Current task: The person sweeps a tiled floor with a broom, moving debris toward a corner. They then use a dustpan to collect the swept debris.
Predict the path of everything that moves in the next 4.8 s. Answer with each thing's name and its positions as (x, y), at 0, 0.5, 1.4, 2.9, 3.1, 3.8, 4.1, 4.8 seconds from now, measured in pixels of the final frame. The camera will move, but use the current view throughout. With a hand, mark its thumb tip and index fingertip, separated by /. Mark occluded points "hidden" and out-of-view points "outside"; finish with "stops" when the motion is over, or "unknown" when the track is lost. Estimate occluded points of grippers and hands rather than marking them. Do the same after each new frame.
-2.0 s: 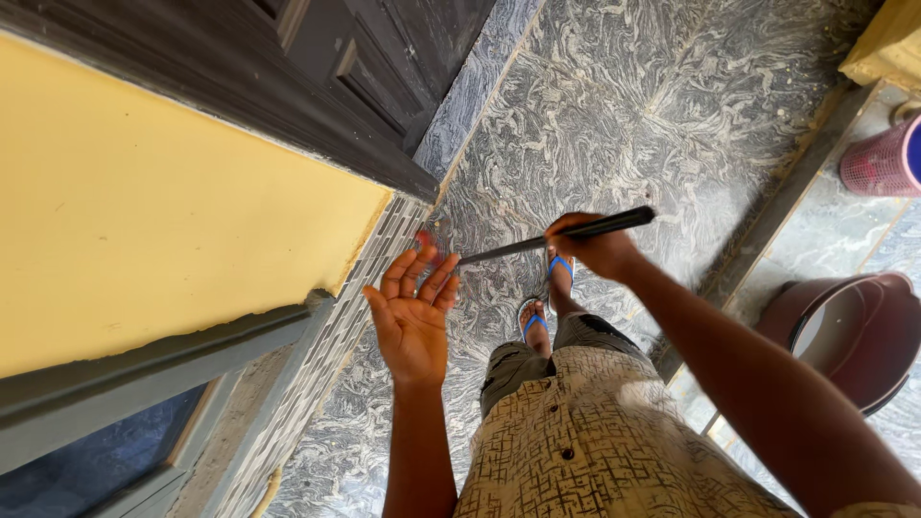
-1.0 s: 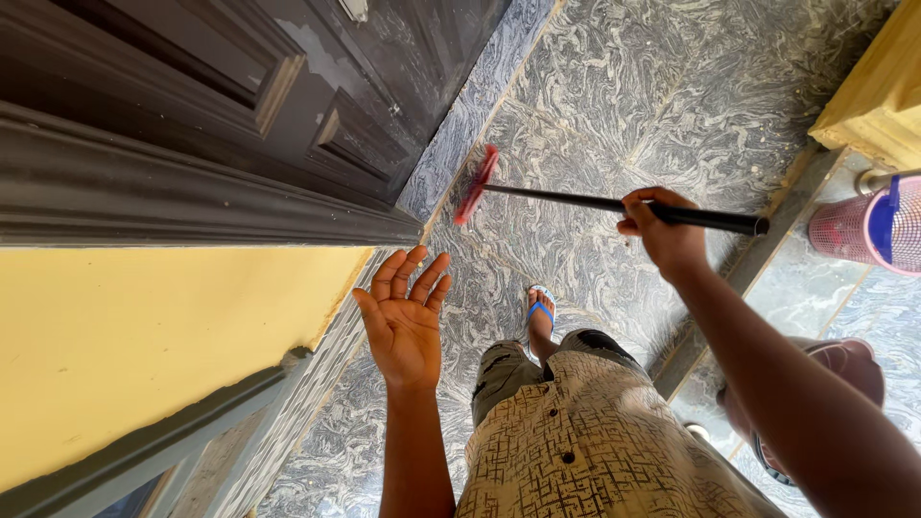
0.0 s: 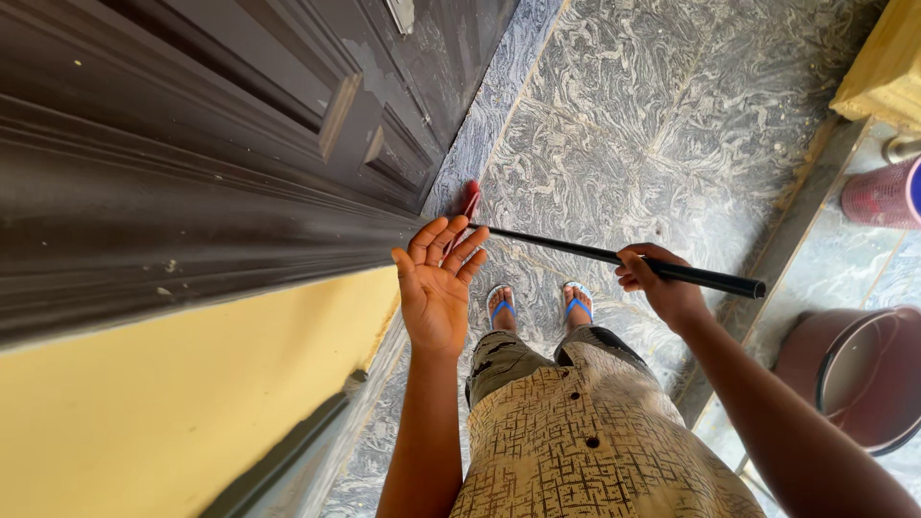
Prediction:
red broom with black handle: (590, 252) (629, 248) (603, 203) (624, 229) (635, 229) (674, 225) (734, 206) (682, 198)
left hand: (393, 256)/(442, 222) (375, 244)/(431, 218) (393, 212)/(445, 187) (414, 196)/(470, 173) (406, 197)/(463, 174) (426, 201)/(479, 180) (461, 184)/(512, 167) (519, 154)/(565, 137)
right hand: (628, 256)/(621, 256) (662, 248)/(662, 248) (639, 208)/(634, 204) (663, 243)/(660, 235) (667, 240)/(665, 233) (705, 228)/(703, 222) (758, 210)/(756, 205) (709, 208)/(708, 204)

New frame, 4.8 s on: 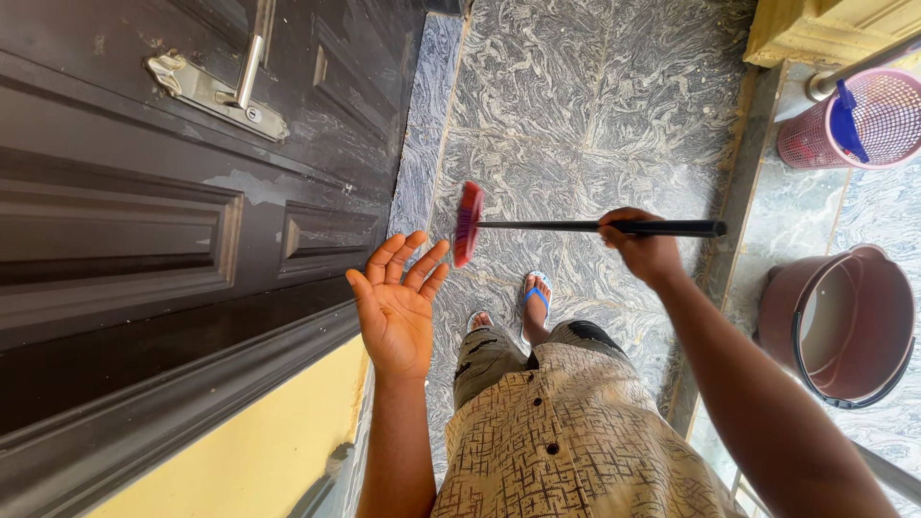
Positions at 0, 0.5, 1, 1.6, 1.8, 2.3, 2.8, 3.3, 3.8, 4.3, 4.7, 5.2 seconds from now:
red broom with black handle: (576, 226) (548, 195) (533, 139) (513, 108) (499, 116) (511, 62) (555, 11) outside outside outside outside outside
left hand: (347, 278)/(400, 239) (326, 231)/(382, 198) (263, 127)/(326, 104) (234, 125)/(295, 104) (237, 118)/(296, 96) (244, 68)/(301, 48) outside outside outside outside outside outside
right hand: (602, 231)/(602, 225) (580, 200)/(580, 194) (559, 140)/(560, 137) (536, 109)/(540, 109) (529, 112)/(530, 111) (537, 57)/(540, 57) (579, 4)/(581, 6) outside outside outside outside outside

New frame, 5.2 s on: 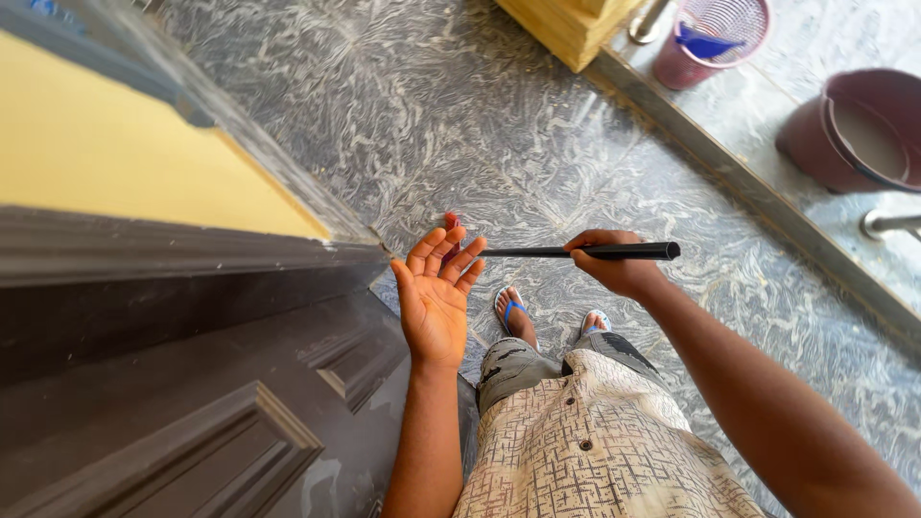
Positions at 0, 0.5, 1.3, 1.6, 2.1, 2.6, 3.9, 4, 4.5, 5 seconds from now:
red broom with black handle: (550, 252) (665, 260) (797, 267) (837, 275) (689, 272) (731, 240) (594, 163) (560, 166) (552, 144) (626, 59)
left hand: (393, 264)/(442, 232) (520, 281)/(563, 251) (631, 301)/(667, 273) (634, 286)/(674, 263) (573, 255)/(617, 237) (507, 216)/(555, 201) (388, 211)/(435, 182) (379, 209)/(424, 176) (369, 166)/(408, 133) (386, 107)/(427, 79)
right hand: (575, 256)/(570, 250) (696, 264)/(693, 254) (825, 266)/(821, 259) (873, 275)/(869, 268) (719, 277)/(715, 270) (751, 244)/(747, 239) (621, 162)/(617, 161) (587, 165)/(585, 162) (571, 136)/(567, 133) (645, 48)/(643, 51)

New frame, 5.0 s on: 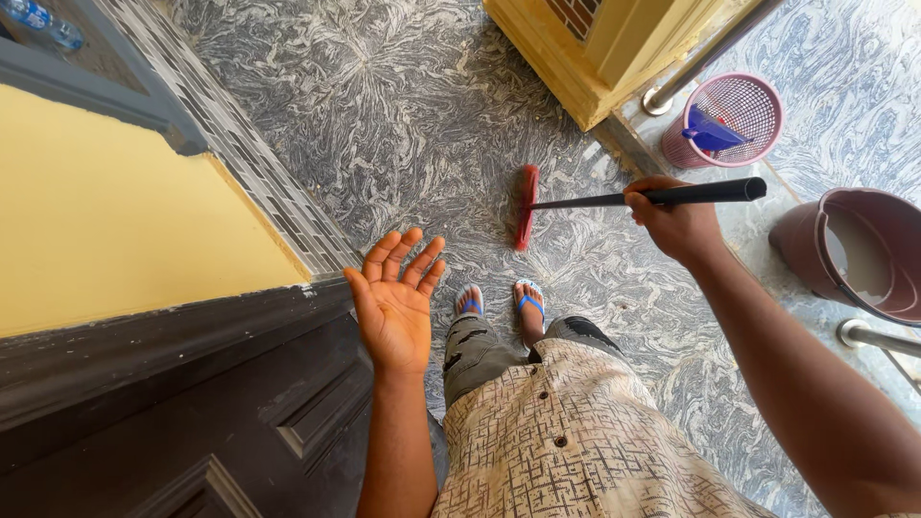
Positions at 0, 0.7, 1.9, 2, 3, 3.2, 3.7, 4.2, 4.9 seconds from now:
red broom with black handle: (610, 200) (428, 209) (354, 148) (351, 149) (466, 40) (489, 65) (538, 166) (594, 177) (638, 198)
left hand: (346, 273)/(395, 235) (189, 208)/(244, 176) (99, 207)/(153, 168) (101, 201)/(154, 164) (130, 121)/(183, 87) (135, 129)/(191, 99) (196, 129)/(262, 114) (277, 112)/(343, 106) (387, 140)/(446, 133)
right hand: (629, 197)/(628, 195) (448, 212)/(449, 205) (371, 138)/(372, 137) (367, 138)/(369, 138) (484, 23)/(489, 23) (514, 46)/(517, 51) (564, 163)/(565, 165) (618, 182)/(619, 180) (660, 216)/(665, 213)

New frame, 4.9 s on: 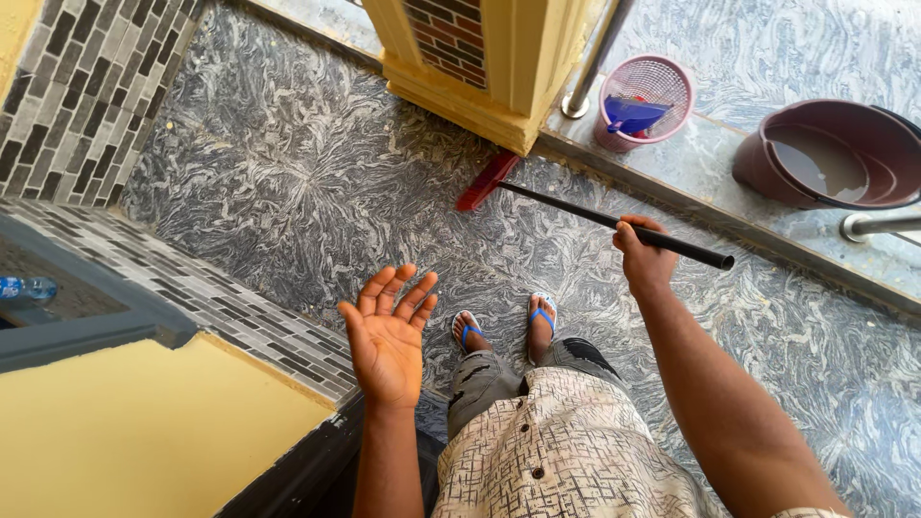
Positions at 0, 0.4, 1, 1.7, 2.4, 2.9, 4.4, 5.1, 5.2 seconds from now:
red broom with black handle: (593, 216) (652, 245) (717, 368) (578, 346) (783, 356) (892, 413) (791, 433) (807, 430) (805, 428)
left hand: (340, 307)/(390, 269) (421, 268)/(475, 247) (389, 316)/(446, 302) (456, 329)/(509, 317) (660, 349)/(694, 339) (761, 362)/(789, 363) (699, 307)/(733, 329) (704, 329)/(737, 347) (703, 328)/(735, 344)
right hand: (620, 225)/(623, 219) (682, 264)/(687, 260) (746, 394)/(748, 393) (596, 354)/(597, 345) (809, 370)/(812, 365) outside (778, 458)/(787, 450) (768, 433)/(779, 433) (757, 426)/(768, 424)

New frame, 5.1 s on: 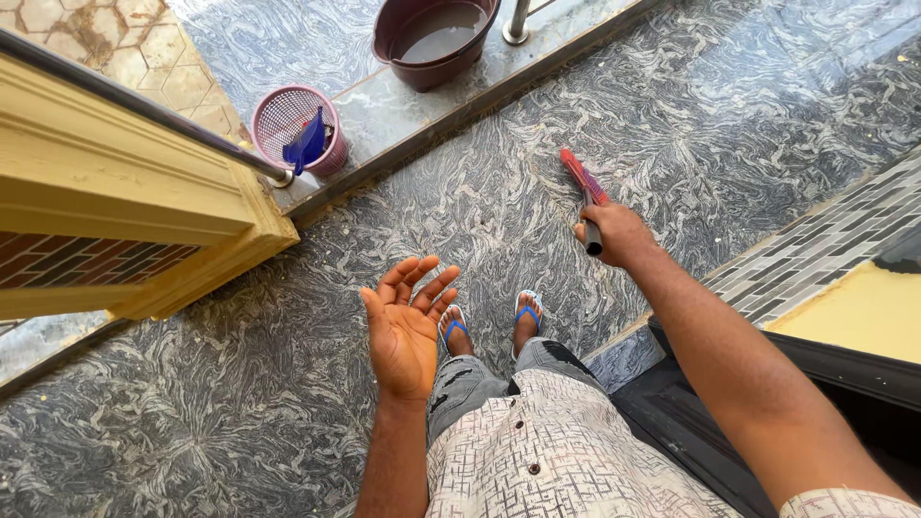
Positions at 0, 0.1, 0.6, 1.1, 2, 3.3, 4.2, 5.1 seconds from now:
red broom with black handle: (589, 201) (583, 204) (492, 222) (453, 238) (524, 268) (460, 180) (533, 151) (557, 168)
left hand: (360, 292)/(413, 261) (358, 293)/(410, 261) (309, 308)/(368, 272) (266, 322)/(328, 286) (308, 269)/(373, 246) (274, 263)/(335, 234) (404, 222)/(440, 186) (461, 202)/(494, 167)
right hand: (575, 231)/(584, 221) (563, 237)/(570, 226) (479, 231)/(486, 236) (445, 231)/(448, 244) (512, 243)/(518, 253) (438, 161)/(463, 182) (547, 137)/(542, 133) (585, 161)/(579, 162)

